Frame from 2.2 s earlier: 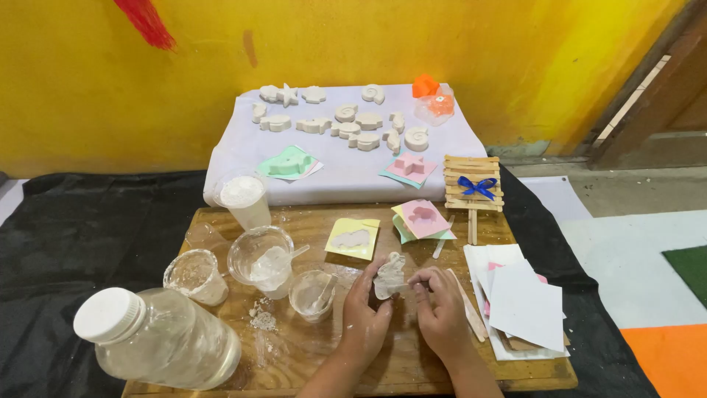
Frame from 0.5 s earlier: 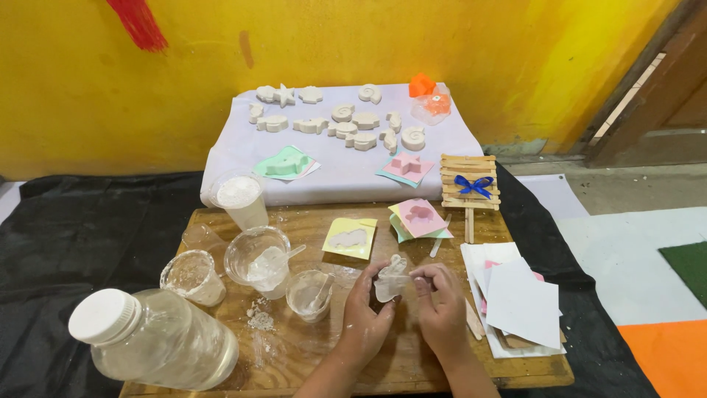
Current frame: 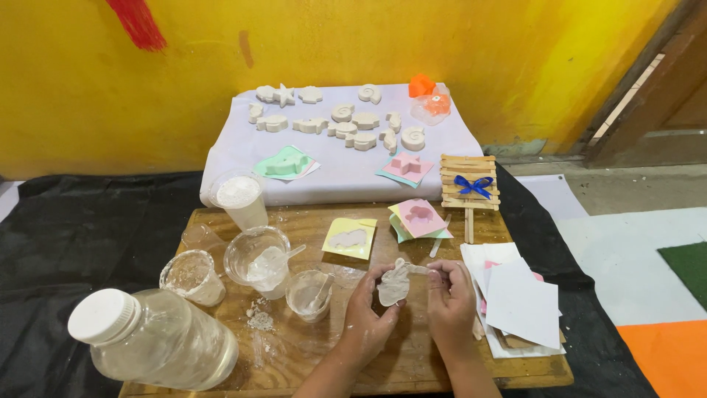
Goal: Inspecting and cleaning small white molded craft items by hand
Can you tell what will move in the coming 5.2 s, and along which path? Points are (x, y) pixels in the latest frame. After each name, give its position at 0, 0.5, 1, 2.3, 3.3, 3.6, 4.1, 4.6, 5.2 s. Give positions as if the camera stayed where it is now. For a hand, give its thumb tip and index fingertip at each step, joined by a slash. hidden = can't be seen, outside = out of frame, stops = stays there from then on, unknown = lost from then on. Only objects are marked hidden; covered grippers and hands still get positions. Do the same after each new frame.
small flat scraping stick: (418, 270) (407, 277) (408, 280) (411, 274) (414, 277) (411, 278) (410, 279) (410, 279) (415, 273)
left hand: (402, 301)/(395, 268) (400, 302)/(395, 266) (391, 301)/(391, 262) (388, 305)/(392, 262) (388, 305)/(395, 264) (391, 308)/(399, 267) (393, 306)/(401, 267) (393, 305)/(399, 267) (402, 302)/(397, 263)
right hand: (432, 273)/(426, 271) (415, 280)/(417, 279) (418, 280)/(420, 283) (418, 277)/(415, 277) (422, 277)/(421, 289) (419, 275)/(418, 285) (415, 277)/(414, 289) (416, 276)/(415, 287) (424, 277)/(417, 274)

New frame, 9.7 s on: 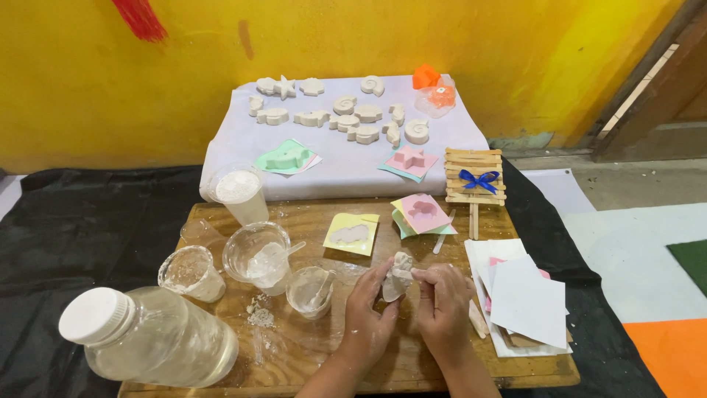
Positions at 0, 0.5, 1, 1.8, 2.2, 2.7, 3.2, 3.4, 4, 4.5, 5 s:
left hand: (393, 303)/(393, 258) (395, 299)/(392, 259) (395, 299)/(394, 260) (396, 299)/(391, 258) (396, 295)/(387, 259) (396, 293)/(387, 258) (397, 294)/(376, 266) (399, 294)/(375, 266) (399, 291)/(385, 261) stops
right hand: (422, 280)/(414, 279) (414, 281)/(407, 278) (415, 282)/(408, 280) (423, 277)/(417, 277) (422, 278)/(419, 274) (410, 282)/(402, 279) (414, 283)/(407, 283) (420, 278)/(414, 277) (425, 277)/(417, 277) (405, 281)/(399, 279) (414, 283)/(402, 283)

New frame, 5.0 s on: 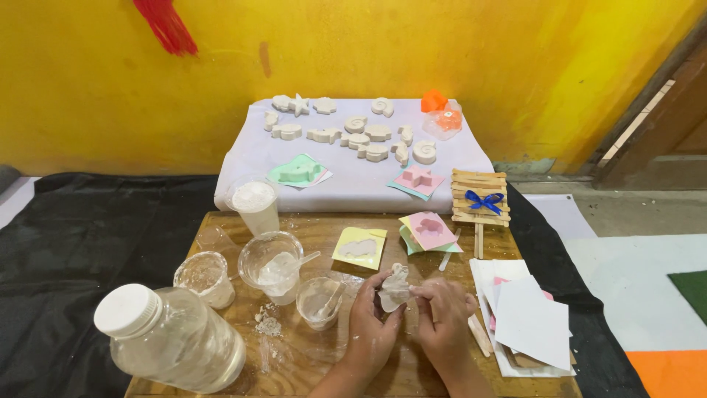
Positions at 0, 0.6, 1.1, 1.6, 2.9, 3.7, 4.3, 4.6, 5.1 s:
white plaster fish cast: (394, 290) (392, 296) (398, 300) (401, 300) (397, 297) (400, 304) (415, 298) (408, 299) (403, 298)
small flat scraping stick: (404, 289) (414, 283) (419, 283) (419, 283) (428, 280) hidden hidden hidden hidden
left hand: (405, 301)/(392, 272) (402, 310)/(387, 282) (406, 314)/(400, 271) (409, 316)/(402, 271) (405, 314)/(392, 268) (400, 306)/(396, 296) (377, 302)/(406, 296) (404, 306)/(405, 291) (399, 305)/(399, 289)
right hand: (421, 298)/(410, 297) (429, 290)/(423, 288) (432, 287)/(430, 287) (433, 290)/(429, 287) (439, 289)/(434, 287) (406, 322)/(405, 294) (431, 304)/(421, 295) (423, 306)/(418, 295) (437, 291)/(395, 280)

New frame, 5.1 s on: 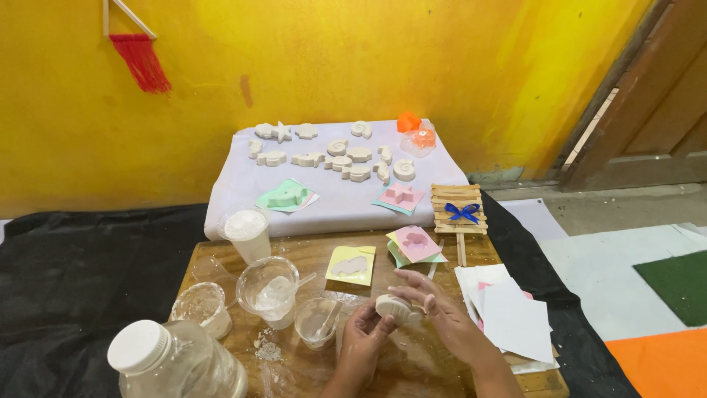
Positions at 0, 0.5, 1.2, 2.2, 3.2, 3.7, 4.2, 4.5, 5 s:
white plaster fish cast: (397, 310) (390, 301) (399, 300) (322, 172) (298, 170) (300, 179) stops
right hand: (427, 299)/(388, 293) (433, 285)/(413, 295) (407, 316)/(409, 290) (330, 177)/(331, 167) (307, 171)/(309, 168) (337, 167)/(344, 177) (397, 330)/(391, 304) (381, 372)/(373, 333) (402, 350)/(391, 325)

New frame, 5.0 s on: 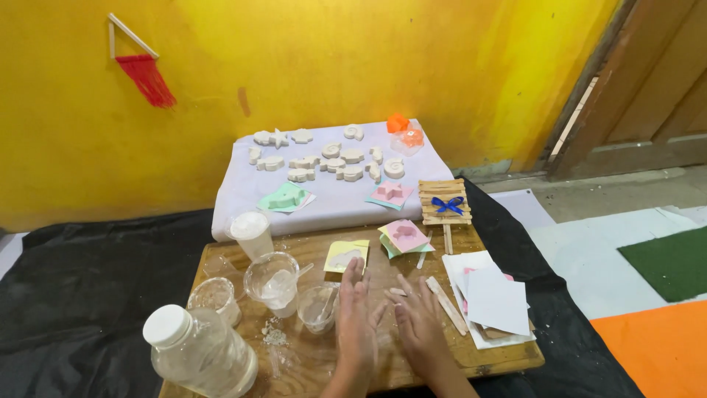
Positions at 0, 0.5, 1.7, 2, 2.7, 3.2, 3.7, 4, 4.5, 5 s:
small flat scraping stick: (398, 292) (398, 292) (409, 312) (415, 312) (412, 300) (438, 268) stops
left hand: (355, 282)/(351, 261) (334, 325)/(354, 310) (404, 310)/(403, 312) (405, 307)/(402, 312) (395, 306)/(390, 312) (386, 304)/(376, 307) (382, 311)/(379, 298) (387, 322)/(381, 319) (379, 327)/(373, 316) (367, 340)/(359, 340)
right hand: (391, 312)/(382, 294) (417, 316)/(410, 294) (415, 317)/(413, 315) (424, 310)/(419, 313) (425, 299)/(421, 302) (444, 274)/(442, 278) (447, 298)/(450, 304) (453, 289)/(458, 300) (460, 301)/(457, 303) (455, 299)/(448, 298)

